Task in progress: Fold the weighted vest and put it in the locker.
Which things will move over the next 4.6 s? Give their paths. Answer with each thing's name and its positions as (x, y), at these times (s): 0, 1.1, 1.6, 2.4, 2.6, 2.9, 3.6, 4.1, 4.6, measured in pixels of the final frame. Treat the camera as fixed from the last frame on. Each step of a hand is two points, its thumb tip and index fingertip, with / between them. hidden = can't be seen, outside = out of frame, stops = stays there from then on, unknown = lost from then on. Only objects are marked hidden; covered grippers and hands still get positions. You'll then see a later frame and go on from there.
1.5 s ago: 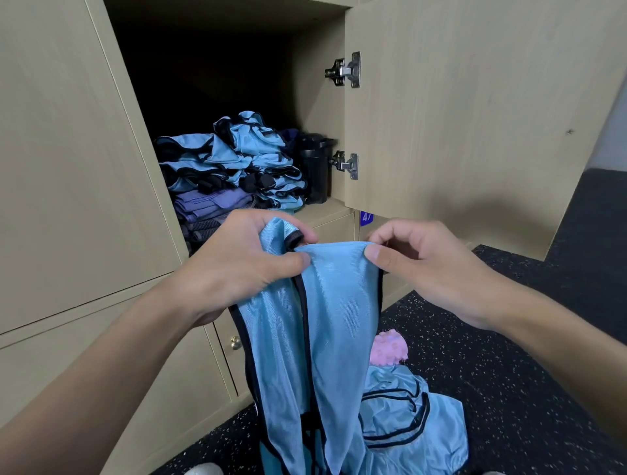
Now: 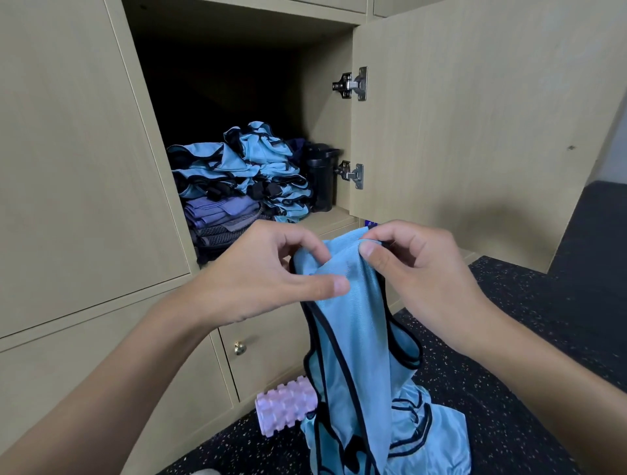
light blue vest with black trim: (355, 348) (354, 347) (350, 338) (378, 344) (384, 344) (349, 338) (360, 359) (338, 340) (341, 346)
left hand: (354, 288)/(336, 269) (322, 232)/(309, 232) (327, 237)/(302, 193) (350, 274)/(300, 202) (366, 277)/(346, 208) (323, 234)/(315, 200) (350, 255)/(349, 251) (312, 227)/(313, 229) (302, 231)/(301, 205)
right hand: (359, 244)/(356, 254) (373, 224)/(379, 238) (363, 238)/(379, 192) (391, 218)/(420, 171) (390, 218)/(417, 176) (367, 273)/(385, 198) (359, 274)/(376, 196) (354, 260)/(372, 210) (332, 279)/(369, 211)

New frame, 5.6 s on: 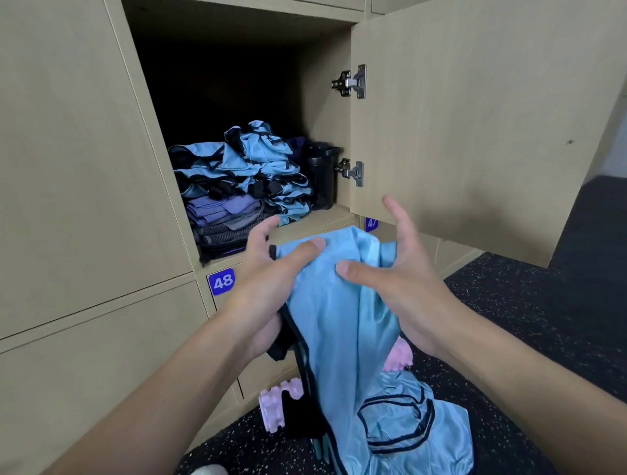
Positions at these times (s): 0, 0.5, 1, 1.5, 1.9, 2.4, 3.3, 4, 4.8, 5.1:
light blue vest with black trim: (338, 328) (357, 350) (332, 314) (354, 355) (344, 325) (355, 343) (352, 358) (341, 326) (332, 342) (343, 308)
left hand: (324, 239)/(289, 211) (313, 246)/(276, 202) (303, 236)/(291, 213) (299, 247)/(276, 207) (303, 269)/(303, 235) (313, 286)/(314, 252) (322, 267)/(294, 280) (320, 254)/(315, 226) (312, 244)/(268, 211) (351, 272)/(330, 220)
right hand: (329, 271)/(375, 191) (374, 257)/(403, 201) (382, 236)/(425, 183) (399, 237)/(402, 228) (391, 278)/(387, 245) (412, 235)/(423, 256) (386, 282)/(373, 271) (355, 262)/(370, 208) (337, 288)/(356, 206) (350, 261)/(359, 217)

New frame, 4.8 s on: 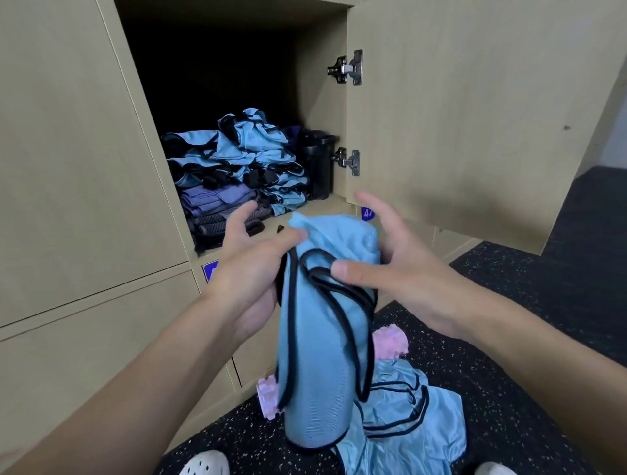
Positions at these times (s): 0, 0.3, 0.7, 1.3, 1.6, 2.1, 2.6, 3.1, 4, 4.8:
light blue vest with black trim: (326, 328) (337, 295) (334, 295) (344, 258) (343, 252) (353, 274) (340, 252) (282, 185) (198, 97) (198, 126)
left hand: (306, 231)/(262, 198) (344, 258)/(324, 207) (333, 251)/(336, 235) (335, 239)/(298, 198) (338, 239)/(273, 165) (346, 302)/(336, 224) (316, 264)/(327, 226) (275, 179)/(272, 167) (196, 93)/(181, 77) (194, 132)/(166, 122)
right hand: (331, 274)/(350, 192) (344, 248)/(353, 204) (343, 260)/(341, 244) (346, 258)/(378, 170) (349, 261)/(354, 190) (358, 261)/(350, 203) (356, 281)/(337, 172) (291, 191)/(287, 171) (204, 92)/(211, 83) (210, 120)/(208, 97)

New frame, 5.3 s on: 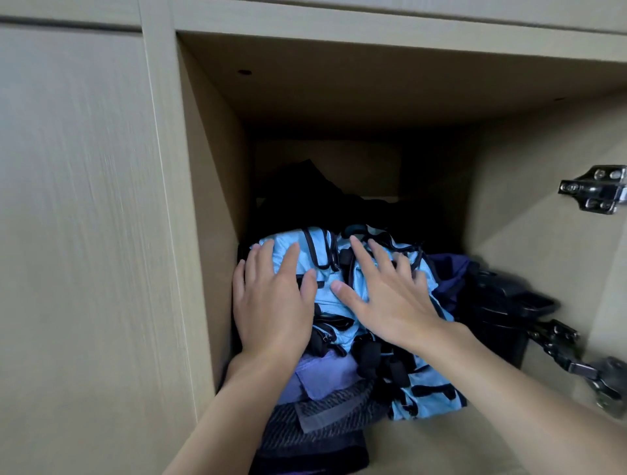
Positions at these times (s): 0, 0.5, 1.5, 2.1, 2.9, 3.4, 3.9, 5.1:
light blue vest with black trim: (306, 257) (298, 257) (275, 264) (278, 271) hidden hidden hidden (266, 345)
left hand: (308, 265)/(291, 247) (306, 261)/(288, 236) (300, 280)/(272, 242) (302, 302)/(277, 260) outside outside outside unknown
right hand: (333, 281)/(353, 233) (335, 278)/(356, 231) (305, 267)/(302, 227) (316, 285)/(322, 239) outside outside outside unknown

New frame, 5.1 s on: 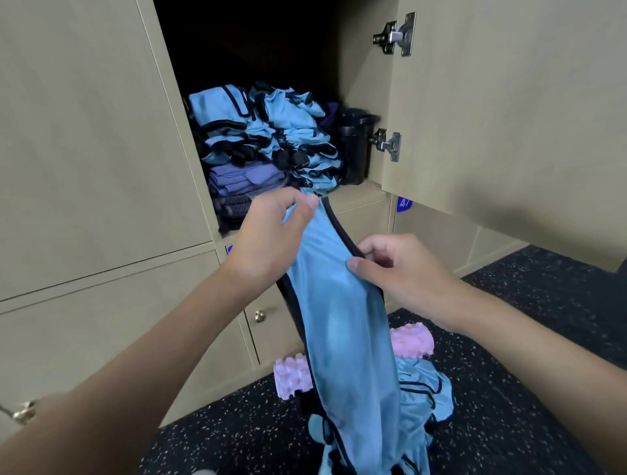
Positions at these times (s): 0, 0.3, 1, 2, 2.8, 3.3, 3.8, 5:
light blue vest with black trim: (348, 338) (341, 307) (356, 318) (354, 331) (348, 329) (340, 316) (326, 315) (369, 280)
left hand: (321, 196)/(314, 222) (342, 214)/(306, 234) (350, 265)/(339, 263) (352, 282)/(358, 237) (359, 275)/(358, 275) (327, 241)/(331, 241) (323, 217)/(335, 217) (354, 230)/(335, 228)
right hand: (344, 260)/(348, 271) (347, 259)/(354, 272) (359, 258)/(361, 275) (355, 275)/(357, 283) (357, 266)/(357, 270) (371, 243)/(361, 246) (354, 258)/(347, 261) (380, 191)/(391, 212)

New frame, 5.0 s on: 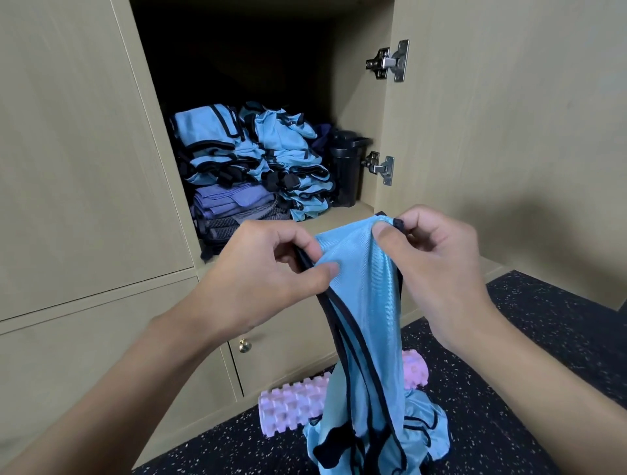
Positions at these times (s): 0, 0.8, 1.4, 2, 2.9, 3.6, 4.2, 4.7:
light blue vest with black trim: (362, 338) (341, 336) (356, 340) (352, 349) (349, 357) (302, 350) (315, 350) (349, 353)
left hand: (345, 269)/(324, 267) (317, 215)/(305, 196) (327, 240)/(280, 195) (349, 262)/(286, 180) (324, 270)/(305, 223) (316, 259)/(315, 253) (295, 241)/(293, 228) (326, 277)/(296, 214)
right hand: (374, 225)/(386, 248) (373, 226)/(380, 198) (360, 265)/(374, 206) (374, 243)/(395, 194) (379, 242)/(390, 201) (380, 247)/(396, 210) (346, 292)/(386, 214) (369, 248)/(420, 180)

